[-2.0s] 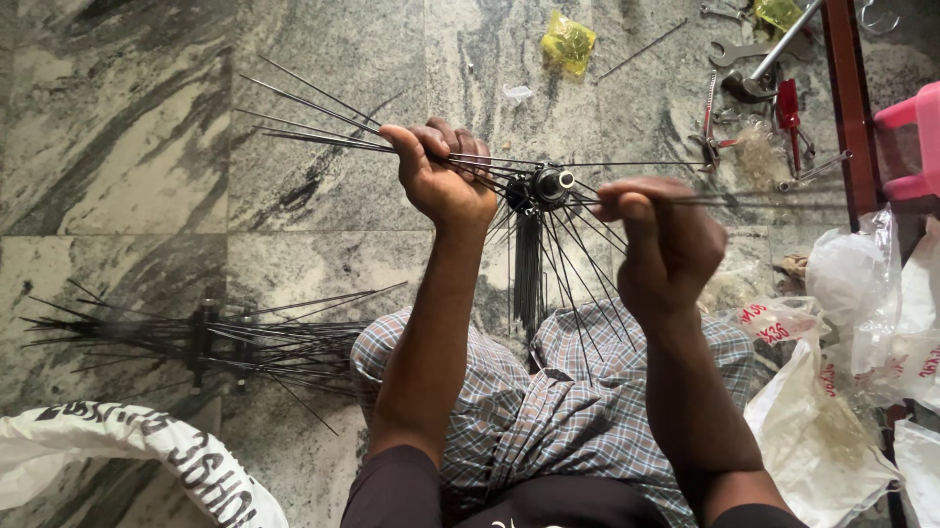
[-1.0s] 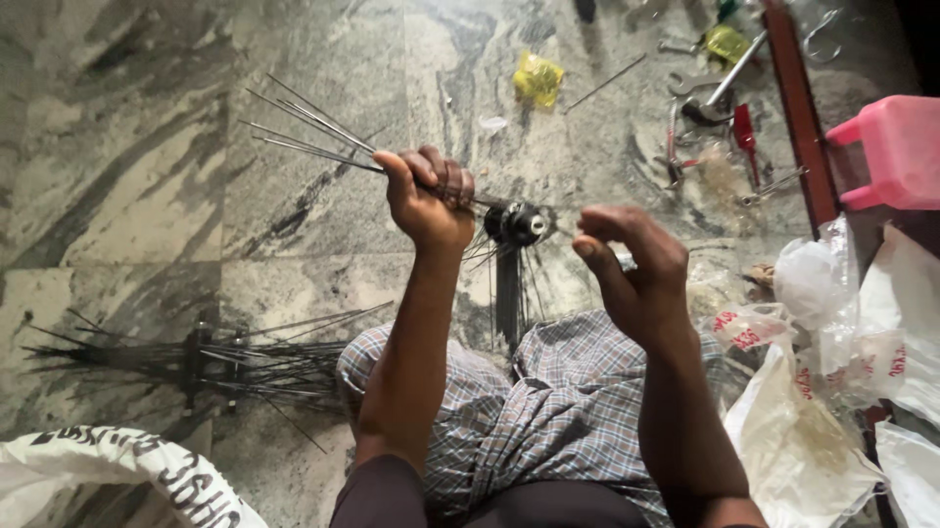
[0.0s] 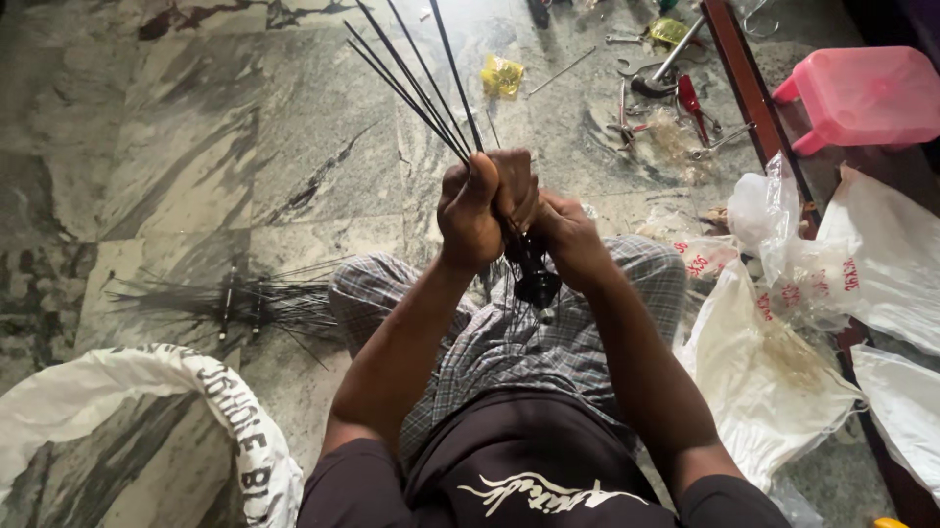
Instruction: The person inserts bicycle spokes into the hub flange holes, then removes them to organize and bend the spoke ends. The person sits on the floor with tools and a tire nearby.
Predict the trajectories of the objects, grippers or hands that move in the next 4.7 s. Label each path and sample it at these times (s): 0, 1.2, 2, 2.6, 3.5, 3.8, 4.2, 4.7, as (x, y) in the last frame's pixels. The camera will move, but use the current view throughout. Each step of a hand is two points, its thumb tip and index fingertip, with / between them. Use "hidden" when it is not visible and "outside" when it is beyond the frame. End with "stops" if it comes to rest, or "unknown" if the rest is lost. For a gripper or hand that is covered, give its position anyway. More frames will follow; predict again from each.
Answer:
black hub threaded with spokes: (530, 268) (471, 144) (430, 78) (447, 99) (448, 66) (449, 80) (452, 95) (448, 105)
left hand: (469, 157)/(501, 210) (434, 48)/(454, 94) (372, 2)/(406, 45) (413, 23)/(435, 59) (422, 6)/(442, 45) (433, 11)/(449, 48) (435, 3)/(448, 44) (434, 12)/(452, 52)
right hand: (535, 200)/(514, 217) (479, 82)/(470, 72) (456, 50)/(447, 41) (476, 86)/(473, 80) (487, 48)/(484, 38) (489, 45)/(484, 43) (484, 41)/(479, 41) (481, 41)/(473, 40)

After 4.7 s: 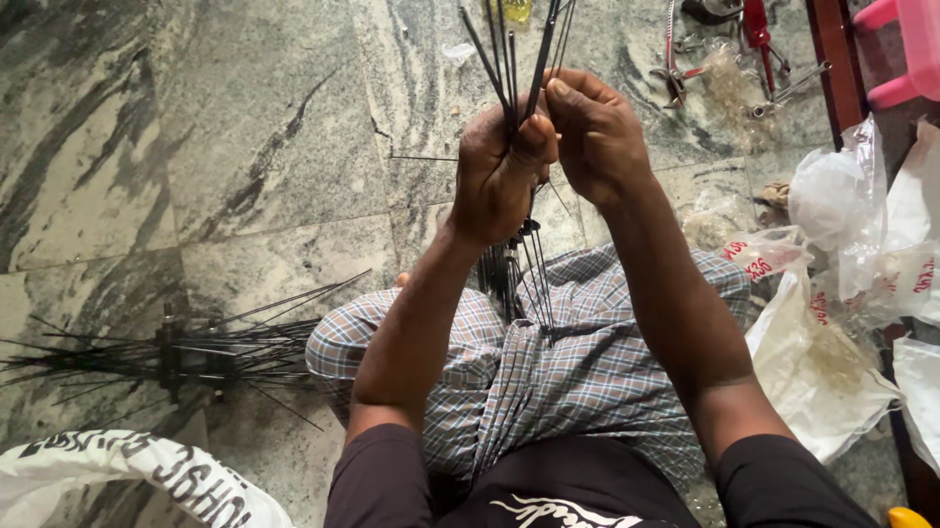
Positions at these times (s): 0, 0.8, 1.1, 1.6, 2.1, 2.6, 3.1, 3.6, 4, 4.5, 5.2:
black hub threaded with spokes: (527, 217) (537, 188) (531, 188) (601, 186) (610, 172) (573, 180) (575, 203) (578, 163) (582, 158) (585, 162) (574, 183)
left hand: (534, 125)/(545, 156) (550, 144)/(553, 157) (562, 146)/(553, 143) (563, 182)/(534, 128) (543, 156)/(532, 163) (548, 127)/(541, 143) (581, 135)/(557, 115) (542, 167)/(543, 155) (539, 158)/(524, 145) (528, 151)/(526, 160) (557, 129)/(557, 128)
right hand: (559, 81)/(543, 76) (551, 117)/(539, 93) (502, 196)/(509, 157) (698, 137)/(680, 117) (692, 131)/(680, 111) (616, 130)/(579, 89) (659, 105)/(605, 85) (751, 102)/(691, 95) (766, 92)/(713, 84) (786, 97)/(728, 91) (555, 130)/(548, 104)

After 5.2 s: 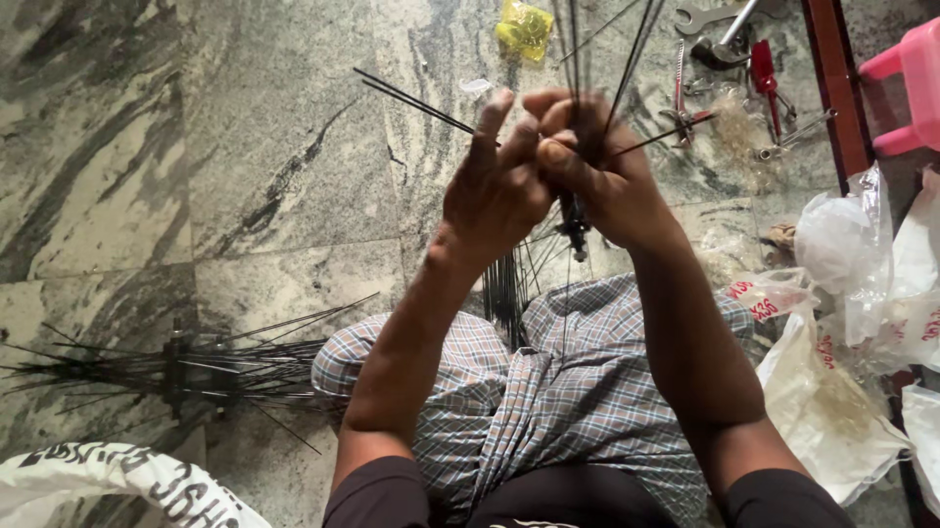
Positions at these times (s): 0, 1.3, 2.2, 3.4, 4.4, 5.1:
black hub threaded with spokes: (570, 205) (468, 199) (501, 243) (209, 241) (370, 195) (244, 315)
left hand: (555, 157)/(555, 156) (451, 141)/(445, 137) (475, 117)/(509, 128) outside/(8, 218) (270, 94)/(261, 96) (160, 299)/(139, 323)
right hand: (551, 153)/(545, 132) (512, 203)/(520, 144) (476, 148)/(503, 154) (391, 260)/(365, 229) (390, 256)/(394, 258) (355, 312)/(335, 285)

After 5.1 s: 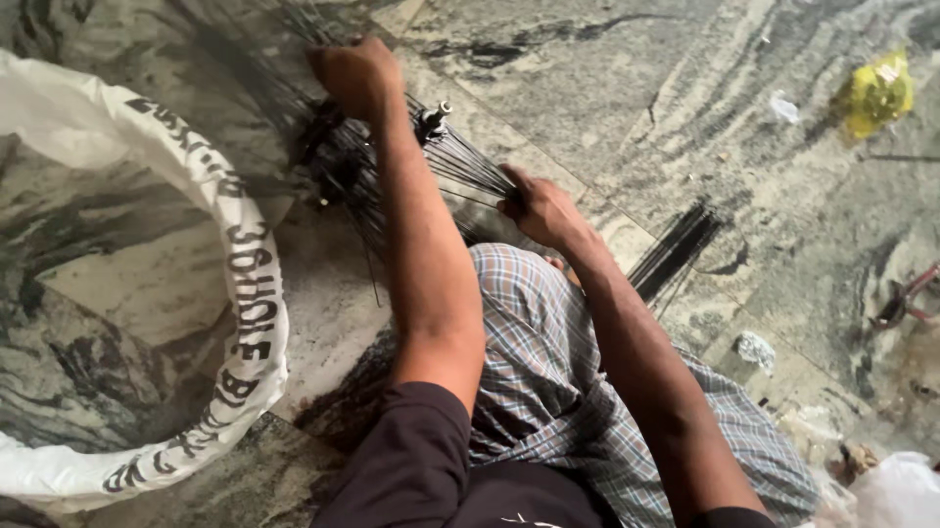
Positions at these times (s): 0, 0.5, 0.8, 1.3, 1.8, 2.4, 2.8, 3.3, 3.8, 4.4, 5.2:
black hub threaded with spokes: (421, 126) (437, 98) (416, 121) stops
bundle of loose black spokes: (673, 254) (673, 254) (673, 254) (673, 254) (673, 254) (673, 254) (673, 254) (673, 254) (673, 254) (656, 304) (667, 295)
left hand: (359, 42)/(324, 47) (401, 27)/(329, 18) outside/(430, 2) (444, 26)/(438, 40) (457, 31)/(449, 20) outside/(492, 21) (755, 216)/(752, 181) (676, 281)/(668, 263) (721, 184)/(723, 183) (667, 203)/(662, 208) (623, 237)/(610, 230)
right hand: (503, 206)/(506, 167) (508, 199)/(510, 151) (525, 213)/(535, 171) (613, 264)/(628, 243) (628, 274)/(638, 258) (658, 273)/(679, 255) (675, 298)/(708, 278) (737, 256)/(758, 253) (791, 187)/(853, 175) (630, 292)/(665, 283) (640, 268)/(675, 258)

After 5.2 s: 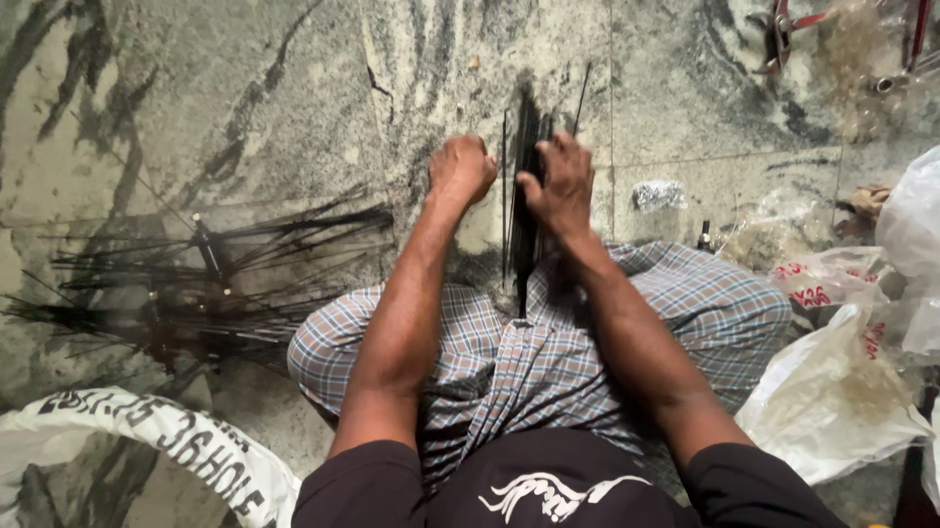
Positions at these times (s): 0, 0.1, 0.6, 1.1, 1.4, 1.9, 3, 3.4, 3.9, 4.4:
bundle of loose black spokes: (527, 198) (533, 191) (540, 185) (553, 177) (558, 169) (569, 158) (573, 144) stops
left hand: (493, 157)/(481, 158) (490, 157)/(482, 155) (506, 162)/(490, 158) (525, 190)/(501, 173) (518, 181)/(504, 170) (510, 157)/(510, 169) (541, 110)/(549, 117) (554, 111)/(552, 110) (568, 112)/(564, 114) (612, 170)/(603, 143)
right hand: (519, 175)/(539, 143) (536, 162)/(558, 138) (514, 184)/(556, 132) (531, 143)/(586, 110) (541, 144)/(588, 111) (561, 143)/(577, 114) (579, 164)/(577, 165) (708, 176)/(750, 158) (702, 197)/(721, 187) (745, 169)/(753, 156)

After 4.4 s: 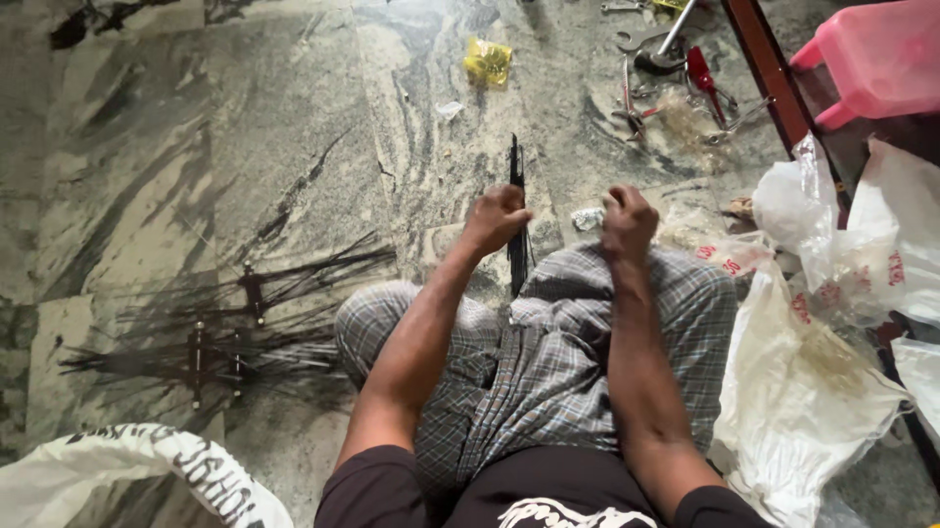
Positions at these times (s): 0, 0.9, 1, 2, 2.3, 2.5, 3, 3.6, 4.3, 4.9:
bundle of loose black spokes: (517, 220) (517, 220) (517, 220) (501, 235) (507, 229) (509, 225) (504, 221) (504, 225) stops
bare black bicycle hub: hidden (490, 195) (488, 197) (454, 215) stops
left hand: (530, 217)/(521, 204) (507, 217)/(494, 197) (506, 217)/(492, 197) (462, 185)/(462, 195) stops
right hand: (603, 190)/(605, 183) (524, 369)/(530, 370) (522, 378)/(527, 388) (490, 244)/(509, 247) (513, 244)/(513, 243) (519, 232)/(515, 228) (550, 192)/(542, 195) (493, 229)/(511, 239) (500, 223)/(521, 220) (502, 220)/(516, 231)

